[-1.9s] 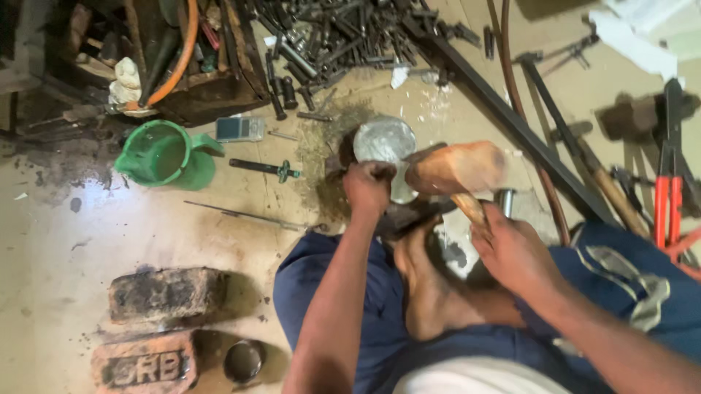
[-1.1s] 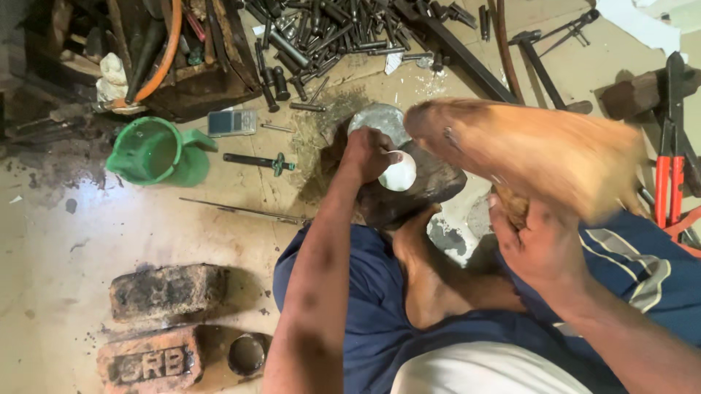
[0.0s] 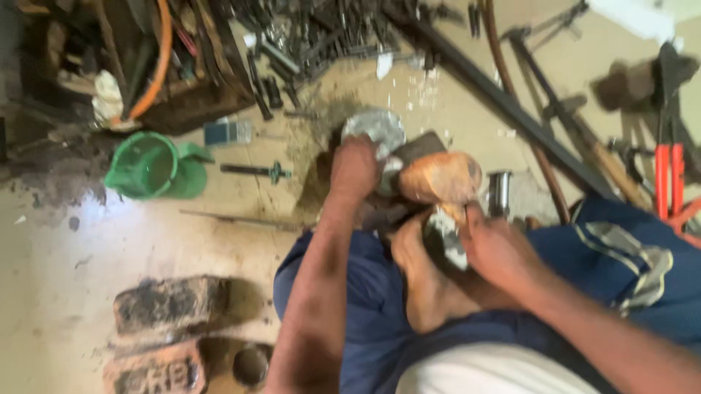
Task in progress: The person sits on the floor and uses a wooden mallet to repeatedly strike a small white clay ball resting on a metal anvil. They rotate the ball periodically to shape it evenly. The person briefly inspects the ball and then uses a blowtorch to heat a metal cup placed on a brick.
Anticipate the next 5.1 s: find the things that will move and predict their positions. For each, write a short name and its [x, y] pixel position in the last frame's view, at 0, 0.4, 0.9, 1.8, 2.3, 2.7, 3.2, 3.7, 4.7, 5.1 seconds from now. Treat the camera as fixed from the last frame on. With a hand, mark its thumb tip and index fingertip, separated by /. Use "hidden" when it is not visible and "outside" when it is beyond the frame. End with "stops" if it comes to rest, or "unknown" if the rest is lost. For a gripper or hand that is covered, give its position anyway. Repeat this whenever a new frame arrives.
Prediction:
wooden mallet: [441, 183] [504, 181] [450, 167] [500, 147] [507, 175] [495, 141] [484, 160] [449, 170] [443, 178] [451, 166]
small shiny silver-white bowl-shaped piece: [390, 175] [400, 179] [395, 171] [380, 191] [378, 189] [396, 177] [396, 174] [390, 186] [391, 178] [394, 188]
left hand: [387, 159]/[379, 149] [388, 165]/[382, 167] [382, 162]/[382, 163] [374, 176]/[365, 177] [368, 186]/[362, 186] [372, 175]/[367, 169] [373, 171]/[373, 170] [381, 171]/[383, 163] [379, 172]/[384, 161] [374, 175]/[378, 170]
right hand: [468, 236]/[473, 205] [478, 222]/[490, 216] [479, 220]/[484, 201] [492, 216]/[509, 200] [477, 225]/[485, 223] [492, 202]/[509, 182] [486, 216]/[504, 210] [479, 225]/[482, 201] [482, 221]/[486, 202] [482, 228]/[490, 205]

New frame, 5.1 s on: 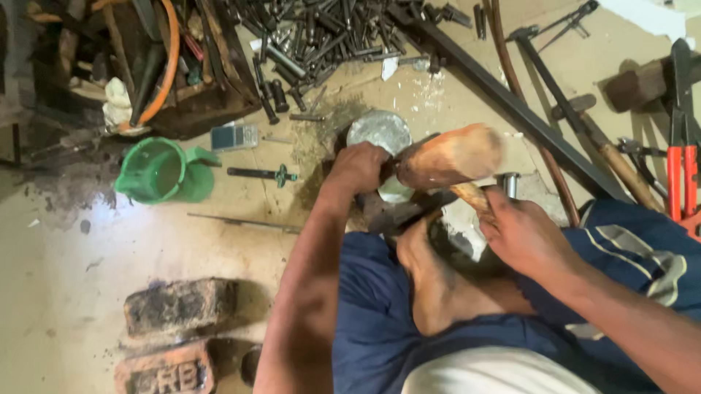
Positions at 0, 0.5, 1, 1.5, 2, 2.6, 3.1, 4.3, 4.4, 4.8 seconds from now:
wooden mallet: [451, 163] [500, 158] [451, 157] [519, 151] [444, 165] [441, 181] [478, 152] [459, 177] [477, 160] [474, 149]
small shiny silver-white bowl-shaped piece: [394, 186] [396, 172] [396, 170] [397, 174] [393, 179] [392, 184] [396, 186] [398, 191] [397, 188] [396, 184]
left hand: [374, 174]/[378, 168] [382, 172]/[378, 171] [380, 162]/[378, 161] [389, 168]/[381, 168] [381, 174]/[380, 158] [380, 186]/[377, 167] [391, 169]/[383, 168] [386, 172]/[372, 165] [382, 182]/[372, 174] [378, 184]/[369, 183]
right hand: [484, 226]/[492, 202] [484, 212]/[497, 215] [490, 208]/[494, 190] [491, 202]/[510, 213] [490, 220]/[496, 204] [492, 223]/[484, 197] [488, 212]/[504, 199] [487, 220]/[496, 207] [493, 218]/[504, 203] [488, 204]/[500, 204]

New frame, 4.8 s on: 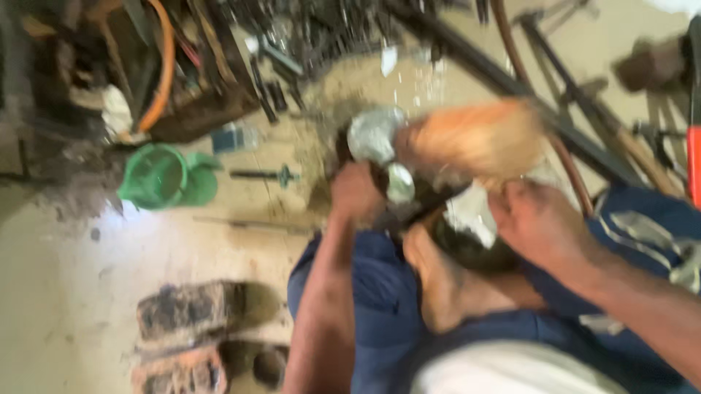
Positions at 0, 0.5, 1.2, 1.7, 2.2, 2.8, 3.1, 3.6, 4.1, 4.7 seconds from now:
wooden mallet: [476, 144] [445, 182] [442, 179] [496, 135] [480, 160] [508, 149] [490, 129] [455, 167] [454, 161] [450, 176]
small shiny silver-white bowl-shaped piece: [399, 183] [392, 185] [393, 178] [396, 174] [407, 170] [399, 176] [399, 174] [398, 178] [405, 189] [398, 169]
left hand: [380, 184]/[370, 184] [378, 175]/[375, 168] [375, 182]/[377, 169] [389, 163]/[387, 158] [394, 160]/[387, 162] [388, 177]/[379, 187] [386, 179]/[380, 178] [379, 174]/[380, 168] [397, 166]/[391, 162] [389, 162]/[383, 165]
right hand: [494, 202]/[506, 202] [499, 216]/[500, 206] [497, 211]/[496, 201] [494, 206]/[517, 184] [489, 208]/[496, 213] [490, 207]/[507, 208] [496, 204]/[503, 181] [490, 222]/[494, 204] [493, 222]/[498, 197] [494, 208]/[498, 202]

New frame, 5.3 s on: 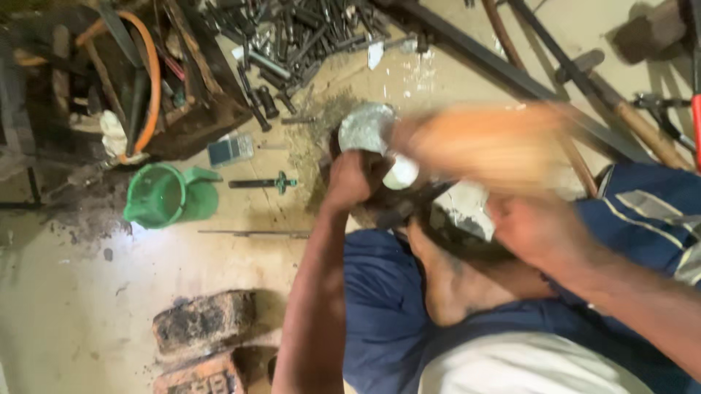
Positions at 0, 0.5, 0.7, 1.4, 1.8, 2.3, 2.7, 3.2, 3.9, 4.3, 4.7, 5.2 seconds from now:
wooden mallet: [484, 151] [435, 159] [441, 172] [447, 164] [434, 173] [434, 172] [492, 133] [443, 173] [437, 170] [444, 174] [442, 155] [437, 168]
small shiny silver-white bowl-shaped piece: [400, 172] [394, 188] [390, 184] [392, 180] [389, 177] [389, 181] [389, 183] [388, 183] [390, 178] [392, 175] [393, 182] [392, 184]
left hand: [387, 166]/[381, 169] [381, 178]/[368, 176] [374, 177]/[364, 167] [382, 163]/[373, 168] [380, 171]/[373, 170] [369, 179]/[371, 167] [380, 176]/[370, 178] [374, 174]/[370, 174] [374, 171]/[372, 166] [377, 171]/[375, 173] [381, 179]/[375, 177] [371, 172]/[372, 154]
right hand: [488, 210]/[492, 209] [482, 217]/[484, 196] [486, 216]/[485, 218] [482, 200]/[487, 191] [490, 205]/[484, 192] [490, 210]/[486, 199] [489, 209]/[504, 195] [486, 213]/[491, 215] [485, 212]/[487, 204] [488, 212]/[493, 197] [490, 210]/[494, 193] [487, 208]/[487, 202]

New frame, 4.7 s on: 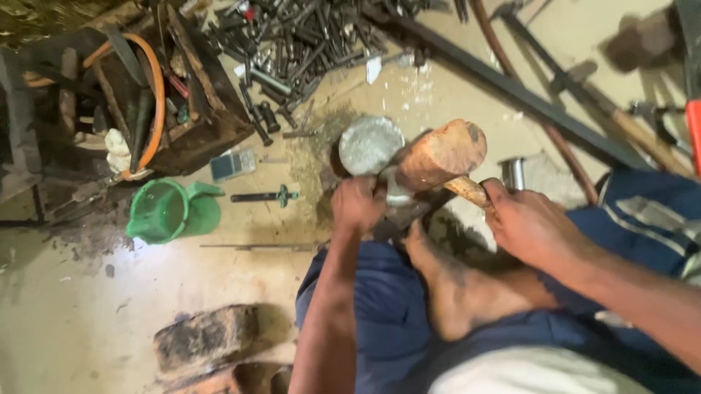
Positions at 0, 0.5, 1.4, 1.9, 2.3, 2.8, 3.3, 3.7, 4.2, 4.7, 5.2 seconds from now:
wooden mallet: [444, 162] [439, 174] [439, 173] [437, 176] [522, 141] [441, 160] [440, 169] [503, 129] [443, 177] [434, 162] [479, 160]
left hand: [383, 186]/[377, 184] [374, 180]/[374, 162] [379, 195]/[373, 190] [377, 183]/[363, 166] [382, 181]/[376, 186] [383, 193]/[374, 174] [379, 182]/[363, 178] [382, 187]/[377, 186] [377, 197]/[376, 182] [371, 195]/[362, 192] [379, 192]/[378, 188]
right hand: [494, 216]/[498, 199] [491, 215]/[491, 208] [493, 224]/[495, 205] [493, 214]/[491, 207] [499, 202]/[505, 204] [498, 209]/[500, 192] [495, 215]/[493, 205] [497, 206]/[504, 205] [494, 213]/[492, 191] [486, 209]/[484, 199] [498, 228]/[499, 227]

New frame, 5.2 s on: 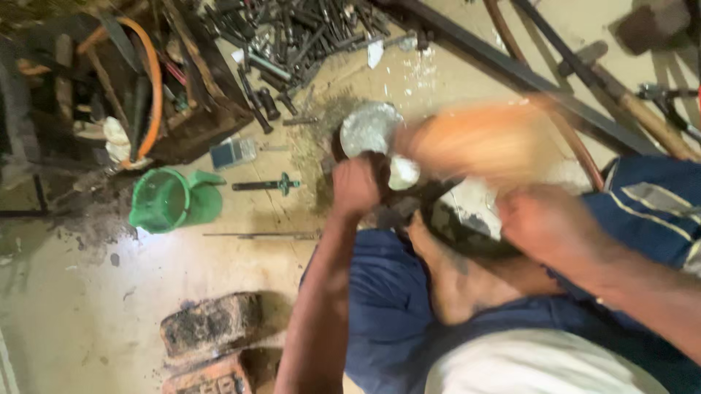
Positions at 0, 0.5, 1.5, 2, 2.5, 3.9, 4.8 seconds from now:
wooden mallet: [482, 147] [438, 156] [445, 169] [456, 135] [446, 163] [461, 132] [443, 162]
left hand: [380, 179]/[379, 175] [388, 182]/[377, 158] [379, 167]/[376, 165] [384, 188]/[377, 181] [378, 160]/[377, 151] [383, 171]/[377, 171] [381, 182]/[375, 176]
right hand: [500, 216]/[500, 215] [496, 204]/[490, 182] [500, 203]/[496, 184] [499, 202]/[507, 183] [493, 200]/[494, 182] [497, 199]/[509, 184] [502, 202]/[503, 189]

